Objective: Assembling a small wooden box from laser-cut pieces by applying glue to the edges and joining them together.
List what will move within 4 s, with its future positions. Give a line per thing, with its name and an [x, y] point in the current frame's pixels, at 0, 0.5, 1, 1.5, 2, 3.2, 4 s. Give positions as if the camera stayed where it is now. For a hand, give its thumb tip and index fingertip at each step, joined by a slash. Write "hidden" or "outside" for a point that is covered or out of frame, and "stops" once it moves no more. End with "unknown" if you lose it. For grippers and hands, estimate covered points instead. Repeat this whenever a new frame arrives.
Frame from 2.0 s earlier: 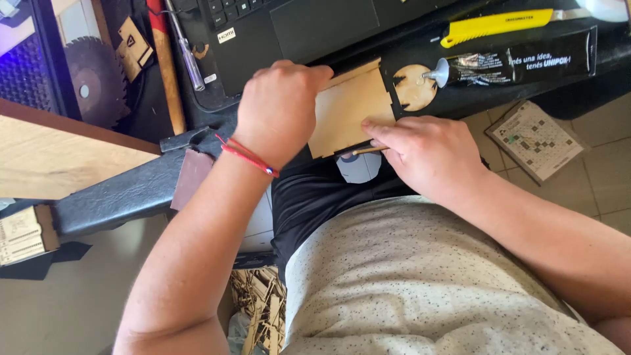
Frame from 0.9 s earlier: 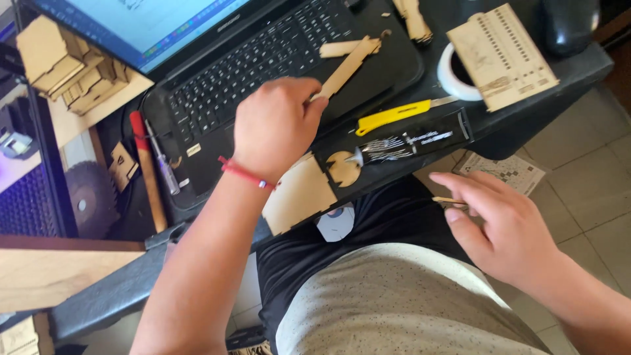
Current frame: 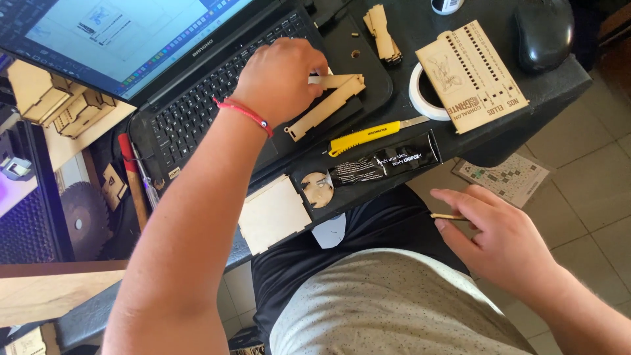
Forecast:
short notched wooden side piece: [335, 81] [288, 92] [203, 280] [189, 300] [193, 310] [200, 315] [208, 306]
thin wooden glue applicator stick: [449, 217] [380, 208] [342, 202] [333, 195] [335, 192] [328, 191] [329, 190]
left hand: [316, 84]/[321, 78] [259, 84]/[249, 99] [195, 282]/[199, 262] [198, 294]/[192, 284] [205, 301]/[201, 293] [213, 305]/[211, 300] [227, 308]/[216, 290]
right hand: [443, 222]/[434, 196] [405, 229]/[388, 197] [356, 212]/[357, 213] [349, 209]/[345, 205] [347, 205]/[343, 196] [338, 201]/[336, 196] [339, 203]/[333, 196]

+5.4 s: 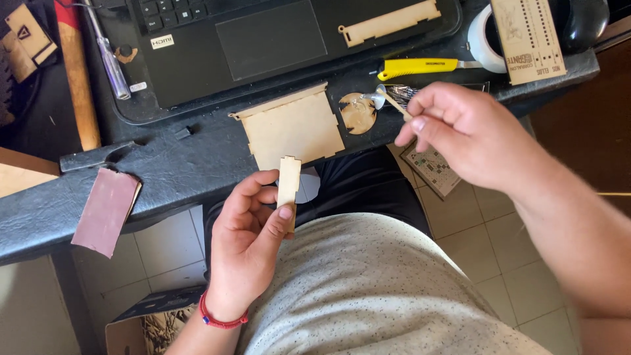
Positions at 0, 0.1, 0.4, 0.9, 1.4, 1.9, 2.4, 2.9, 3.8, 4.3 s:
short notched wooden side piece: [288, 193] [288, 193] [294, 185] [317, 165] [323, 168] [322, 170] [323, 170] [324, 170] [329, 173] [330, 172]
thin wooden glue applicator stick: [397, 106] [398, 107] [404, 98] [369, 158] [357, 158] [358, 151] [364, 135] stops
left hand: [288, 209]/[278, 176] [288, 210]/[278, 175] [293, 208]/[291, 181] [313, 194]/[317, 177] [319, 199]/[321, 183] [317, 201]/[318, 184] [318, 202]/[319, 185] [320, 201]/[321, 184] [324, 202]/[327, 186] [324, 202]/[327, 186]
right hand: [416, 125]/[406, 125] [419, 120]/[410, 127] [423, 101]/[413, 108] [391, 157]/[389, 153] [378, 156]/[378, 152] [380, 144]/[380, 143] [387, 126]/[391, 129] [379, 136]/[384, 135] [382, 127]/[381, 137] [386, 125]/[386, 133]

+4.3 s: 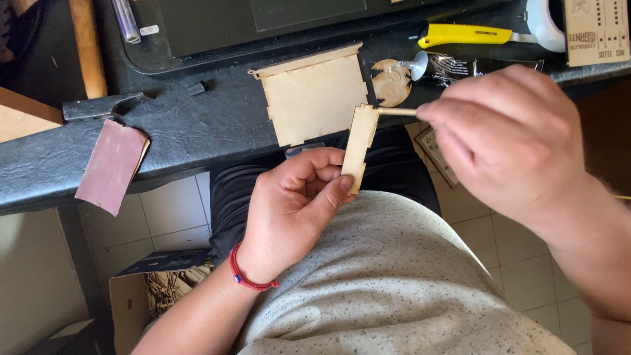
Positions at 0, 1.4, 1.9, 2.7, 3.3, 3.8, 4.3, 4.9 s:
short notched wooden side piece: [360, 149] [368, 154] [356, 149] [330, 157] [329, 161] [335, 162] [339, 162] [334, 164]
thin wooden glue applicator stick: [399, 111] [402, 139] [435, 95] [416, 89] [428, 94] [452, 86] [473, 61] [435, 82]
left hand: [350, 181]/[354, 164] [355, 186]/[362, 169] [345, 176]/[349, 162] [323, 183]/[327, 171] [321, 187]/[325, 175] [327, 187]/[329, 176] [333, 187]/[337, 177] [326, 190]/[331, 180]
right hand: [429, 101]/[429, 110] [428, 136]/[420, 135] [451, 113]/[441, 94] [428, 111]/[419, 98] [442, 109]/[437, 97] [459, 109]/[462, 97] [502, 86]/[478, 88] [436, 100]/[446, 118]

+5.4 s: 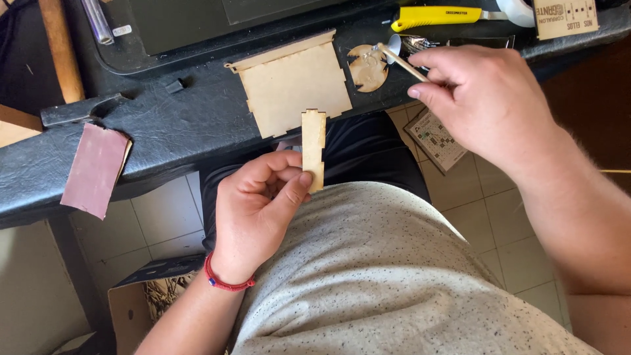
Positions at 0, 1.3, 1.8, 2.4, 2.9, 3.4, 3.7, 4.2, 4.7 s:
short notched wooden side piece: [313, 150] [297, 131] [309, 134] [333, 123] [339, 125] [347, 125] [350, 125] stops
thin wooden glue applicator stick: [407, 66] [423, 52] [430, 22] [367, 140] [375, 145] [378, 153] [379, 148] [379, 164] [385, 142]
left hand: [308, 177]/[309, 164] [294, 158]/[296, 150] [303, 161]/[303, 147] [327, 154]/[332, 139] [332, 159]/[333, 143] [337, 158]/[339, 145] [341, 158]/[344, 147] stops
right hand: [411, 91]/[410, 60] [426, 75]/[436, 69] [445, 51]/[426, 33] [384, 140]/[380, 133] [395, 139]/[391, 133] [408, 141]/[406, 147] [405, 136]/[406, 144] [406, 147]/[402, 153] [401, 128]/[408, 132]

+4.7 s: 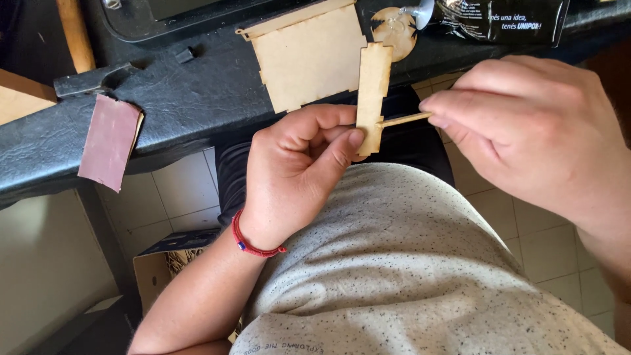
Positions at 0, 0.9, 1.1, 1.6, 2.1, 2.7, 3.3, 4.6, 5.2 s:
short notched wooden side piece: [372, 99] [365, 100] [354, 98] [351, 100] [356, 114] [344, 102] [351, 108] [381, 119] [384, 122]
thin wooden glue applicator stick: [407, 118] [405, 145] [412, 141] [408, 143] [399, 154] [403, 146] [417, 143] [426, 133] [425, 147]
left hand: [360, 137]/[364, 122] [360, 131]/[357, 129] [359, 127]/[353, 125] [359, 126]/[349, 136] [366, 137]/[353, 147] [353, 127]/[344, 136] [357, 133]/[348, 138] [372, 149]/[375, 146] [377, 153]/[374, 148]
right hand: [426, 103]/[434, 108] [433, 129]/[434, 138] [434, 142]/[436, 138] [432, 148]/[429, 143] [428, 168]/[413, 182] [421, 152]/[421, 148] [440, 152]/[438, 148] [449, 112]/[454, 114] [446, 119]/[462, 139]

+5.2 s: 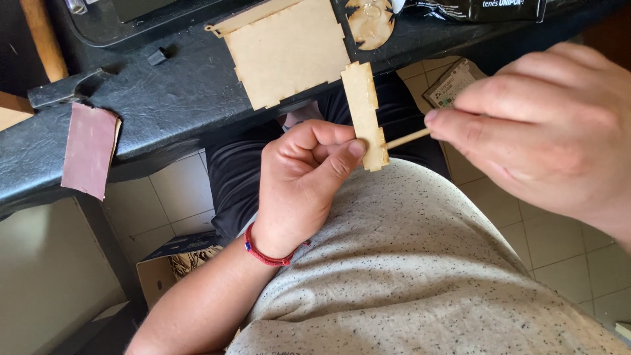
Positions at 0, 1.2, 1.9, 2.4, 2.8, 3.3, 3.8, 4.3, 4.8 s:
short notched wooden side piece: [365, 115] [371, 116] [363, 107] [381, 126] [382, 130] [385, 134] [383, 133] [380, 131] [239, 104]
thin wooden glue applicator stick: [408, 138] [405, 144] [406, 157] [421, 83] [405, 74] [427, 75] [431, 56] [420, 92] [449, 18]
left hand: [360, 147]/[357, 143] [365, 147]/[360, 145] [363, 138]/[355, 134] [374, 156]/[371, 147] [372, 157]/[370, 152] [372, 159]/[372, 154] [371, 159]/[369, 154] [371, 158]/[375, 146] [247, 130]/[244, 127]
right hand: [427, 109]/[446, 128] [444, 109]/[435, 124] [431, 144]/[427, 149] [444, 60]/[454, 68] [426, 43]/[439, 54] [451, 38]/[459, 50] [451, 36]/[470, 32] [437, 84]/[437, 75] [466, 14]/[468, 10]

